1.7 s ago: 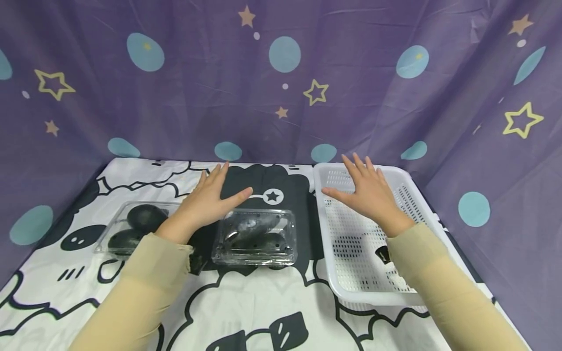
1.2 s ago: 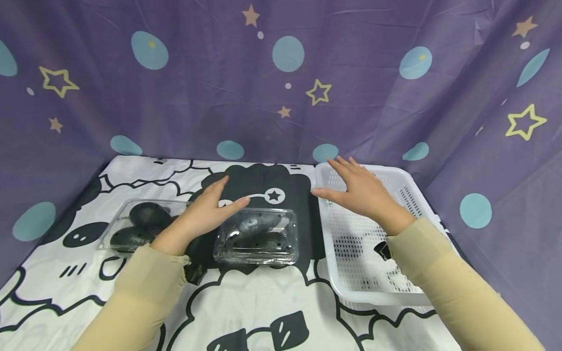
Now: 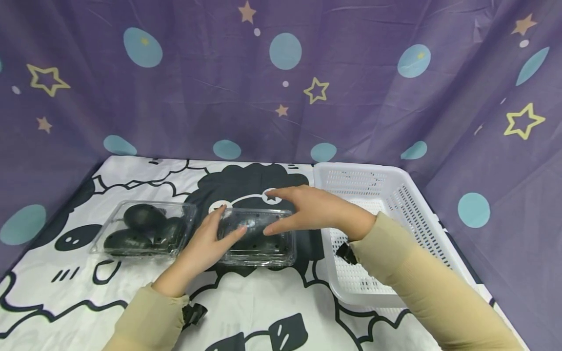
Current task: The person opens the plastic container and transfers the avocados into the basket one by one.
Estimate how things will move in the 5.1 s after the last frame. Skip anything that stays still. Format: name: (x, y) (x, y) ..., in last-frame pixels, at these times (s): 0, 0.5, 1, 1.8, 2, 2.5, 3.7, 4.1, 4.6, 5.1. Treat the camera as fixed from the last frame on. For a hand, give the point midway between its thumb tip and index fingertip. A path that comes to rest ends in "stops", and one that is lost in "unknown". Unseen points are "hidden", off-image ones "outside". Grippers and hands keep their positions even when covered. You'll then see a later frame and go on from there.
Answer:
left hand: (228, 214) (226, 217) (229, 225) (229, 237) stops
right hand: (259, 211) (244, 224) (241, 232) (239, 245) (236, 246) (232, 250) stops

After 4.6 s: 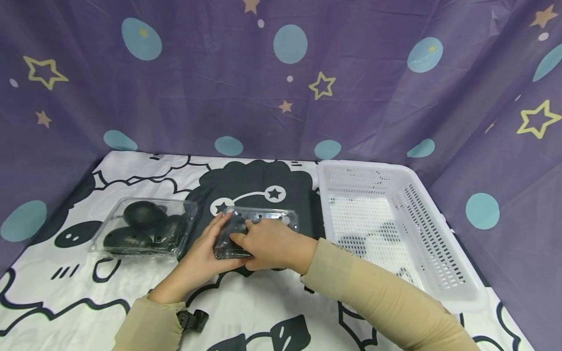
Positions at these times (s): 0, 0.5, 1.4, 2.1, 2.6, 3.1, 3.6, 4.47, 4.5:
right hand: (231, 250) (230, 250) (224, 247) (219, 249) (223, 248) (237, 250) (245, 248) stops

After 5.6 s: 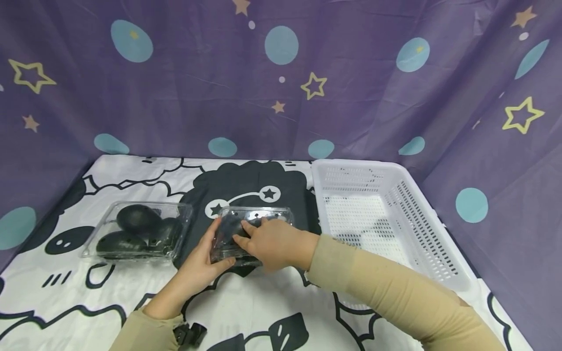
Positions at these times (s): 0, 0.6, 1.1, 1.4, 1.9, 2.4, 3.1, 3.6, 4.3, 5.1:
clear plastic clamshell container: (252, 235) (252, 235) (252, 234) (252, 233) (251, 232) (252, 227) (254, 221) stops
right hand: (241, 252) (240, 250) (244, 241) (246, 233) (246, 213) (255, 192) (270, 175) (281, 163) (282, 162) (281, 167)

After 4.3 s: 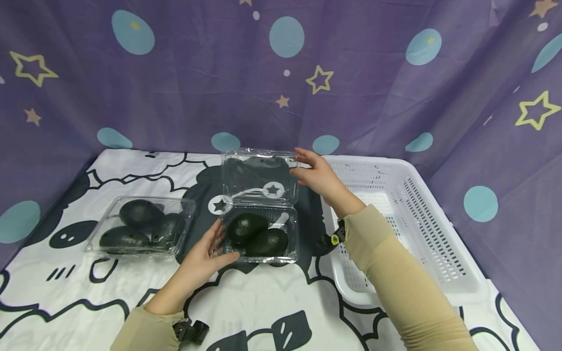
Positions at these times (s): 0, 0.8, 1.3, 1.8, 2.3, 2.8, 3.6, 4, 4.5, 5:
right hand: (286, 158) (285, 163) (280, 168) (276, 168) (265, 179) (253, 196) (247, 227) (250, 236) (253, 243) (248, 247)

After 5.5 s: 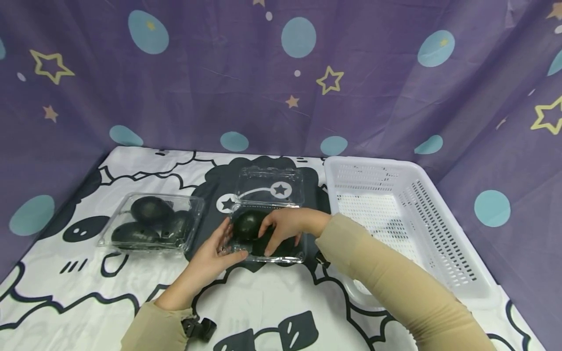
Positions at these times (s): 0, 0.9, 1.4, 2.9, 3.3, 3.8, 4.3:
dark green avocado: (274, 243) (271, 235) (280, 205) (328, 169) (339, 171) (350, 172) (356, 173)
right hand: (254, 246) (255, 230) (267, 199) (318, 158) (332, 160) (343, 162) (348, 162)

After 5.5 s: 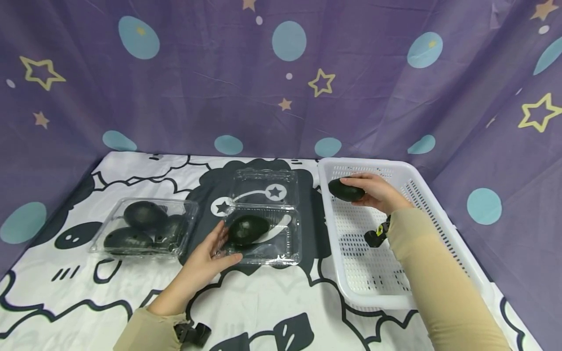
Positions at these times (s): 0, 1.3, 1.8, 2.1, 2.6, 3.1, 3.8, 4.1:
dark green avocado: (348, 189) (347, 200) stops
right hand: (337, 180) (333, 191) (332, 193) (333, 193) (333, 190) (335, 183) (334, 178) (334, 176)

